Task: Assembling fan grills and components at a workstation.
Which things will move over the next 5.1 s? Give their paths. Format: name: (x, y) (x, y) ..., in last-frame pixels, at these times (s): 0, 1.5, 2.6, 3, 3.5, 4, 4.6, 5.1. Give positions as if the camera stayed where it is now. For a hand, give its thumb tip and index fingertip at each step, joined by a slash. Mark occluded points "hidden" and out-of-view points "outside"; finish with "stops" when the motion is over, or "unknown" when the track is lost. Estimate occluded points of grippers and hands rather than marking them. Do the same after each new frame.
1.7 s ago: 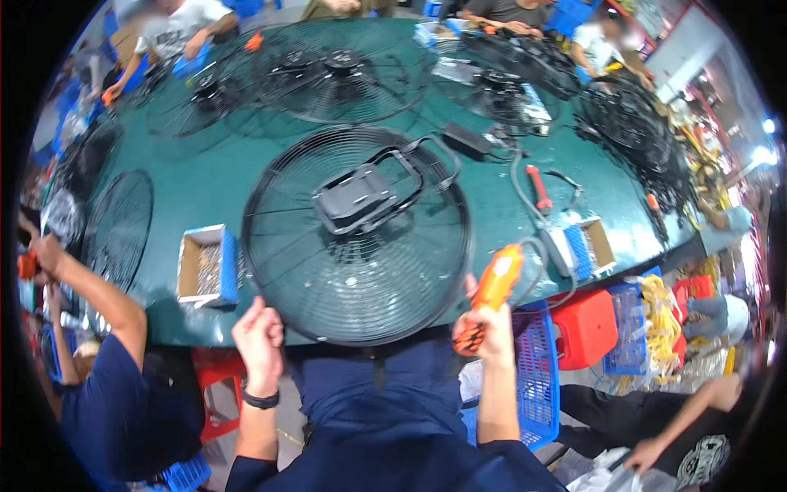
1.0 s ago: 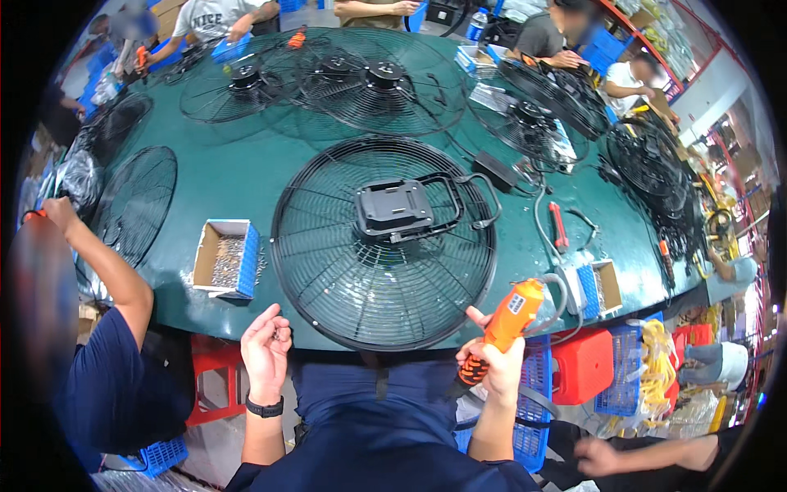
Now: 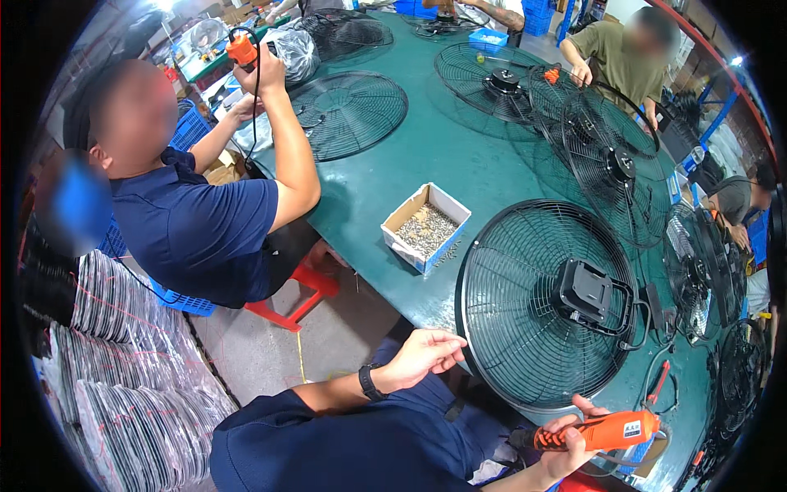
orange electric screwdriver: (599, 434) (608, 463) (623, 356) (618, 361) (617, 369) (613, 426) (588, 460) (584, 464)
left hand: (454, 343)/(464, 345) (488, 408)/(494, 412) (494, 393)/(494, 409) (493, 397)/(494, 410) (487, 387)/(483, 401) (475, 389)/(481, 396) (485, 406)/(495, 406) (486, 405)/(494, 410)
right hand: (575, 431)/(599, 405) (590, 453)/(624, 433) (620, 356)/(620, 336) (623, 359)/(623, 336) (619, 365)/(620, 345) (618, 426)/(635, 400) (581, 466)/(618, 438) (577, 471)/(614, 442)

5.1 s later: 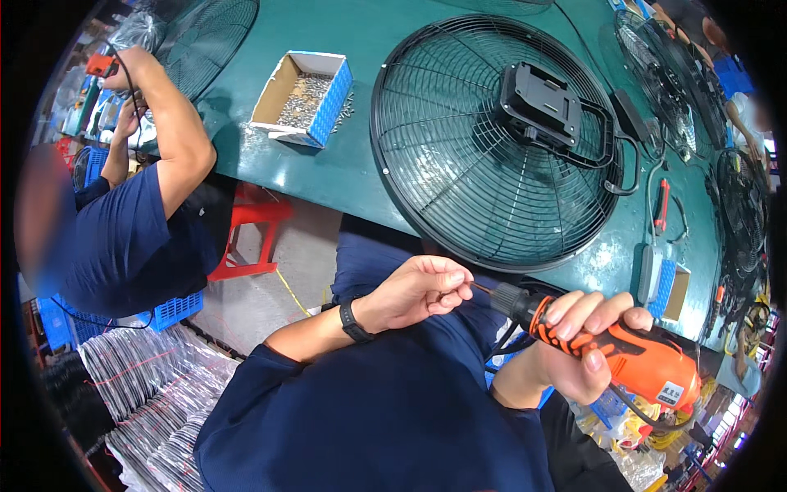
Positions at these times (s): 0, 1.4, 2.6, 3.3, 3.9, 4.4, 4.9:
orange electric screwdriver: (609, 347) (597, 315) (624, 329) (550, 346) (539, 259) (529, 234) (505, 278)
small silver screw: (472, 284) (474, 264) (476, 258) hidden hidden hidden hidden
left hand: (459, 276)/(471, 280) (473, 265)/(482, 282) (451, 306)/(464, 290) (501, 367)/(517, 344) (475, 331)/(504, 286) (436, 325)/(459, 283) (433, 328)/(462, 288)
right hand: (600, 360)/(642, 309) (567, 309)/(615, 268) (599, 330)/(643, 286) (506, 341)/(554, 316) (508, 309)/(485, 303) (497, 272)/(492, 279) (468, 271)/(487, 267)

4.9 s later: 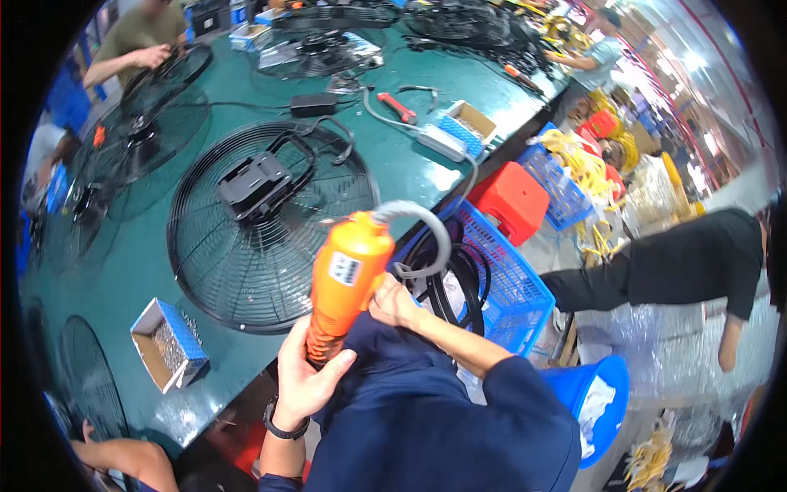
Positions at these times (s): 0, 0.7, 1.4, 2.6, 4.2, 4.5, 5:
orange electric screwdriver: (343, 285) (397, 297) (435, 238) (419, 200) (455, 220) (458, 222) (439, 205)
left hand: (356, 356)/(337, 321) (381, 350)/(361, 323) (362, 324)/(335, 305) (335, 317)/(313, 288) (347, 310)/(347, 297) (358, 308)/(352, 297) (159, 357)/(156, 352)
right hand: (365, 305)/(370, 289) (401, 309)/(393, 289) (412, 265)/(420, 210) (410, 202)/(398, 180) (426, 243)/(429, 203) (436, 240)/(438, 198) (426, 220)/(418, 181)

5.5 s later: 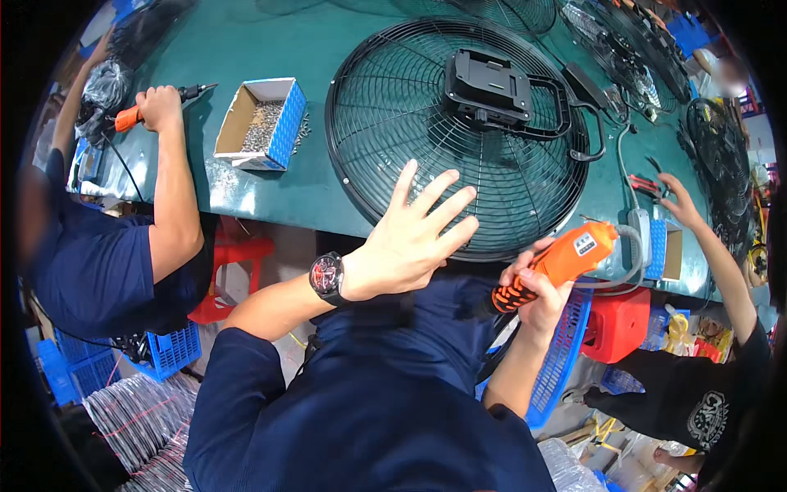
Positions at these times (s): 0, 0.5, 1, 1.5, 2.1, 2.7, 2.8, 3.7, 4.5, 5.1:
orange electric screwdriver: (556, 264) (551, 262) (607, 202) (554, 171) (559, 171) (551, 169) (549, 171) (609, 292) (602, 295) (595, 293)
left hand: (439, 262)/(474, 223) (441, 263)/(466, 225) (439, 264)/(461, 224) (439, 267)/(461, 226) (257, 137)/(261, 132) (309, 125)/(318, 118) (376, 176)/(386, 169) (440, 260)/(439, 229) (442, 264)/(447, 237) (451, 269)/(458, 254)
right hand: (527, 269)/(543, 242) (524, 265)/(537, 236) (623, 219)/(598, 173) (594, 168)/(571, 151) (592, 164)/(568, 145) (595, 161)/(567, 144) (598, 161)/(569, 144) (638, 316)/(654, 254) (625, 319)/(648, 244) (607, 315)/(639, 243)

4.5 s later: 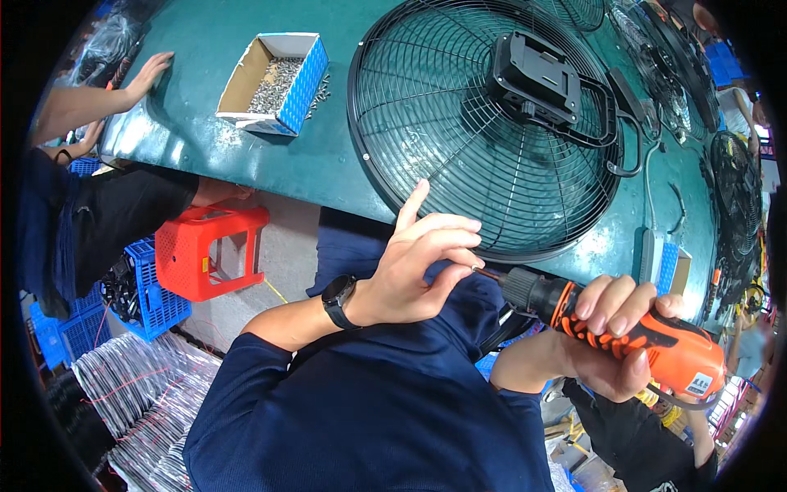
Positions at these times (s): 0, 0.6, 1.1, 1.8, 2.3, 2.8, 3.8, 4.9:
orange electric screwdriver: (627, 335) (623, 333) (616, 339) (611, 356) (620, 358) (601, 353) (603, 343) (613, 317)
left hand: (462, 262)/(476, 238) (469, 268)/(481, 255) (416, 241)/(412, 228) (298, 101)/(295, 93) (269, 56)/(267, 52) (454, 285)/(462, 279) (455, 277)/(470, 284) (464, 280)/(473, 257)
right hand: (644, 364)/(680, 295) (630, 359)/(673, 292) (624, 356)/(663, 303) (611, 372)/(654, 317) (623, 381)/(664, 329) (609, 389)/(644, 332) (611, 372)/(640, 314) (607, 332)/(644, 279)

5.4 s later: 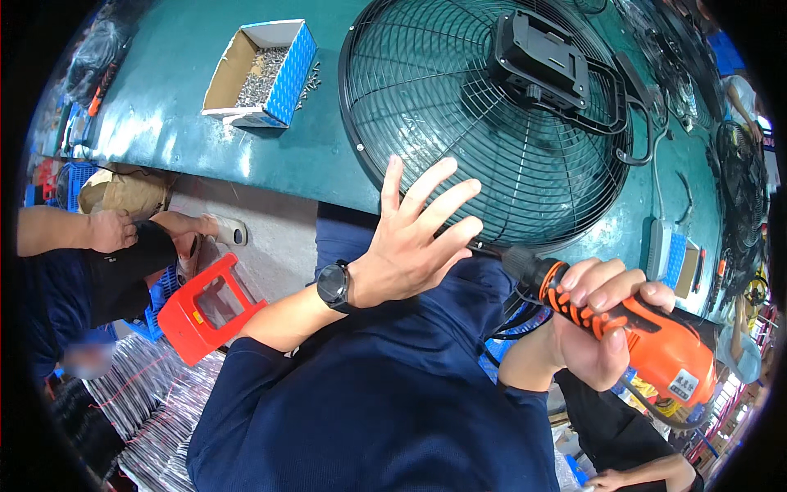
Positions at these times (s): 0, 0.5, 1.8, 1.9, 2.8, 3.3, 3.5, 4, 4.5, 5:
orange electric screwdriver: (625, 323) (620, 325) (635, 350) (635, 351) (626, 360) (624, 352) (622, 355) (617, 351) (617, 338) (622, 324)
small silver screw: hidden hidden hidden hidden hidden hidden hidden (467, 275) (479, 252) (486, 249)
left hand: (459, 252)/(469, 232) (460, 255)/(474, 229) (463, 251)/(470, 246) (462, 250)/(469, 246) (462, 245)/(468, 239) (458, 278)/(457, 271) (459, 272)/(467, 263) (457, 262)/(470, 276) (477, 252)/(491, 275) (482, 247)/(494, 275)
right hand: (620, 339)/(662, 282) (612, 340)/(653, 286) (608, 343)/(649, 310) (608, 345)/(649, 312) (619, 371)/(658, 327) (623, 371)/(662, 322) (627, 384)/(663, 327) (623, 380)/(656, 322) (624, 365)/(659, 310) (621, 346)/(660, 291)

